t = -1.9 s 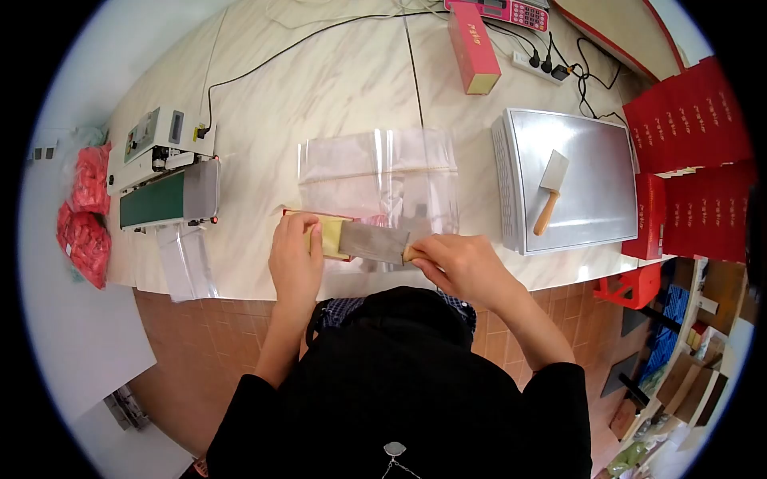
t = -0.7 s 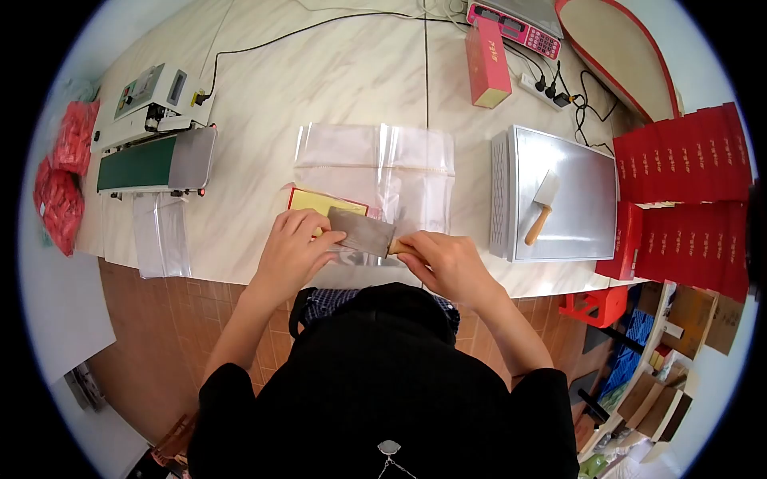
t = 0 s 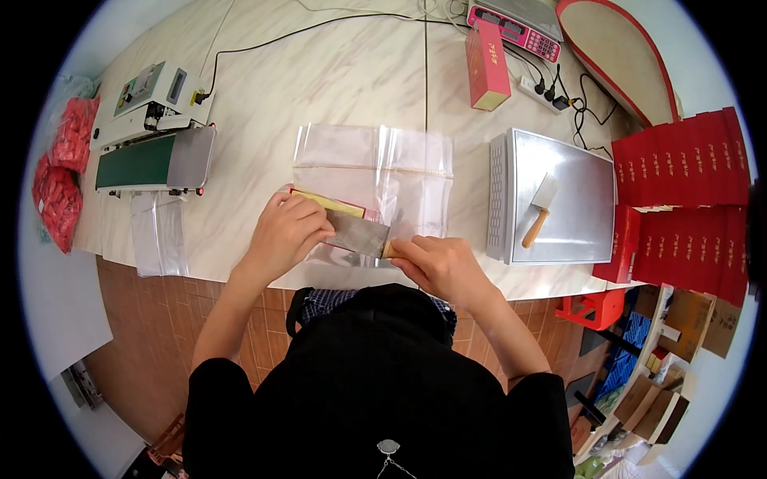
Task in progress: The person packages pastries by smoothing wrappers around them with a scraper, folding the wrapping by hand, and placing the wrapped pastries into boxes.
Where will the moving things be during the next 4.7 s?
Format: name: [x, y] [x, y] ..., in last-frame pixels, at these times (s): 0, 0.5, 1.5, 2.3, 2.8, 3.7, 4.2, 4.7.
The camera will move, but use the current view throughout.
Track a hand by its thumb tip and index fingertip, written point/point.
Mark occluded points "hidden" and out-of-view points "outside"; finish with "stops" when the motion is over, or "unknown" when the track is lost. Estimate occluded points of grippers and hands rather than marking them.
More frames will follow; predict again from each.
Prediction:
red box with gold ends in clear film: [326, 214] [327, 216] [328, 216] [328, 214] [333, 220] [322, 219] [375, 197] [405, 220]
metal scraper with wooden handle: [369, 239] [384, 245] [373, 234] [372, 227] [371, 225] [573, 229] [559, 238] [559, 238]
left hand: [330, 236]/[322, 231] [325, 228]/[322, 224] [319, 208]/[321, 201] [332, 198]/[333, 182] [330, 215]/[330, 213] [307, 244]/[294, 192] [372, 220]/[342, 180] [382, 249]/[376, 217]
right hand: [397, 262]/[402, 252] [417, 274]/[419, 258] [408, 257]/[412, 246] [406, 248]/[410, 238] [404, 242]/[411, 234] [573, 241]/[567, 244] [490, 240]/[509, 227] [397, 235]/[435, 217]

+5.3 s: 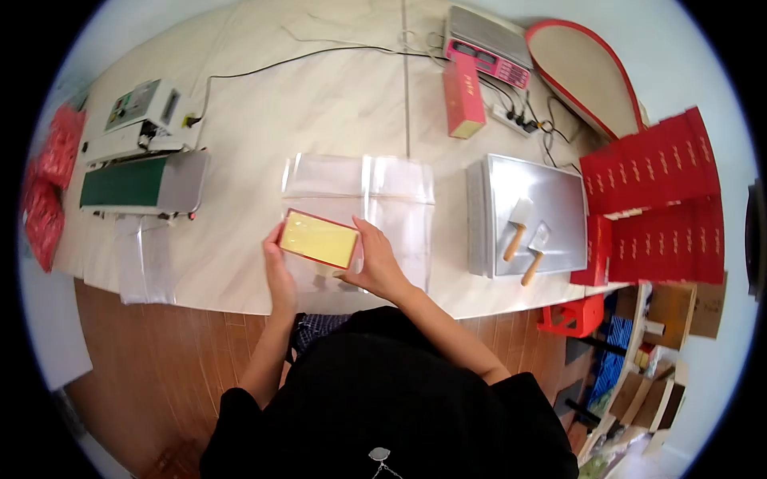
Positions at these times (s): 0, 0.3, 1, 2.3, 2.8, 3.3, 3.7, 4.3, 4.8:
metal scraper with wooden handle: [518, 225] [518, 225] [462, 211] [360, 246] [359, 246] [395, 231] [343, 235] [338, 246] [340, 254]
left hand: [271, 244]/[284, 225] [279, 227]/[287, 217] [348, 245]/[339, 246] [316, 242]/[320, 236] [313, 245]/[317, 240] [306, 250]/[312, 244] [280, 253]/[287, 234] [321, 264]/[322, 256] [323, 245]/[316, 246]
right hand: [340, 269]/[355, 220] [500, 220]/[510, 212] [477, 239]/[480, 233] [392, 263]/[394, 250] [394, 265]/[395, 253] [428, 254]/[429, 240] [377, 258]/[376, 242] [368, 267]/[368, 252] [366, 272]/[368, 259]

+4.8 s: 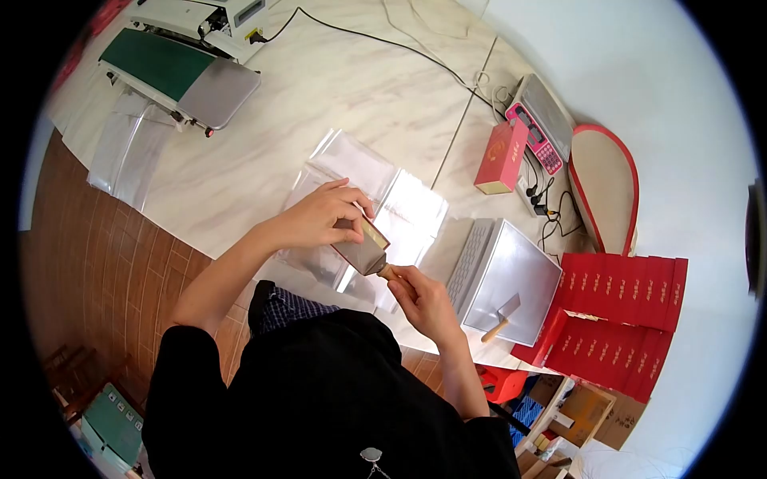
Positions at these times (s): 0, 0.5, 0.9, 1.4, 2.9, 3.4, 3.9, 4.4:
red box with gold ends in clear film: [358, 236] [357, 241] [358, 231] [349, 229] [348, 228] [347, 228] [345, 226] [340, 225]
metal scraper with wooden handle: [368, 256] [411, 289] [367, 264] [379, 261] [353, 234] [353, 235] [355, 235] [503, 276]
left hand: [358, 241]/[349, 238] [360, 239]/[353, 234] [361, 212]/[361, 206] [310, 189]/[346, 181] [299, 173]/[347, 181] [298, 173]/[340, 181] [298, 172]/[337, 178] [320, 225]/[340, 173]
right hand: [389, 285]/[394, 273] [445, 317]/[446, 305] [398, 294]/[401, 281] [406, 296]/[407, 285] [373, 273]/[384, 270] [373, 274]/[383, 271] [373, 272]/[385, 271] [502, 292]/[491, 295]

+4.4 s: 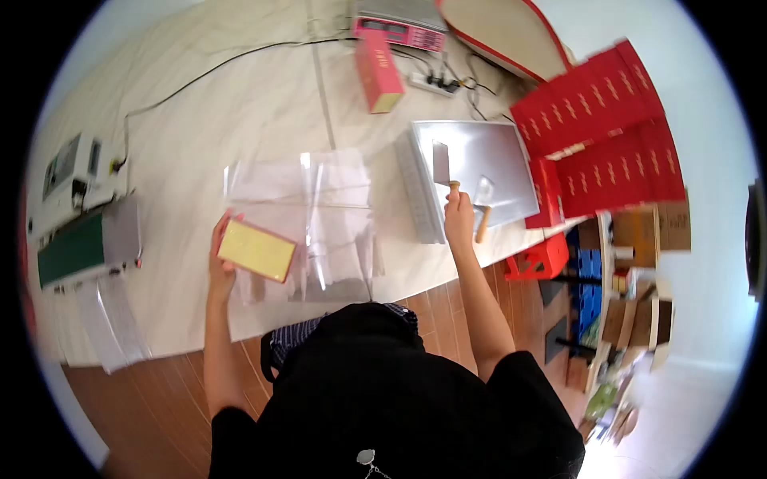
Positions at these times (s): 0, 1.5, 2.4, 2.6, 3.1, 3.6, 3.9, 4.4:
red box with gold ends in clear film: [256, 250] [360, 64] [358, 73] stops
metal scraper with wooden handle: [445, 174] [461, 185] stops
red box with gold lettering: [545, 192] [545, 192] [545, 192] [545, 186] [545, 185] [517, 177] [370, 251] [321, 268]
left hand: [229, 269]/[228, 211] [299, 210]/[300, 207] [305, 239]/[305, 244] [308, 246]/[306, 251] [327, 243]/[323, 248] [418, 210]/[429, 225] [349, 223]/[370, 228] [296, 247]/[297, 236]
right hand: [453, 189]/[448, 198] [349, 75]/[360, 56] [542, 203]/[567, 201] [537, 200]/[562, 192] [537, 196]/[560, 187] [514, 205]/[563, 184] [396, 285]/[421, 252] [327, 273]/[351, 246]

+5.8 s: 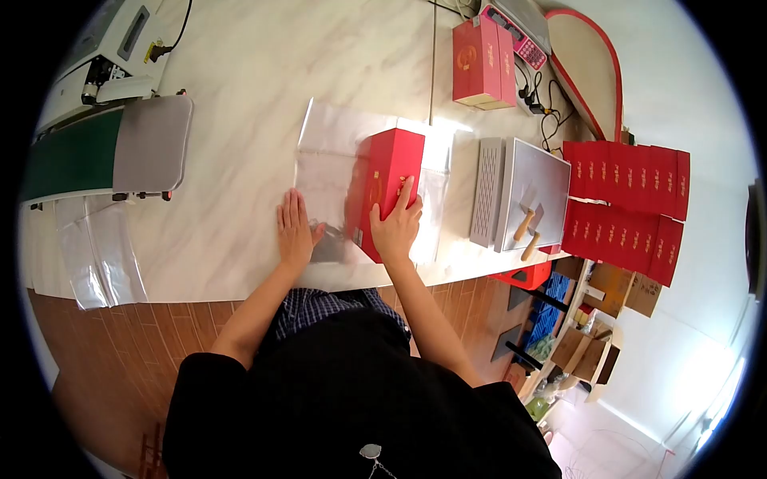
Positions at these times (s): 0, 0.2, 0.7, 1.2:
left hand: [322, 223]/[299, 193] [321, 223]/[305, 194] [327, 197]/[306, 164] [330, 196]/[340, 170]

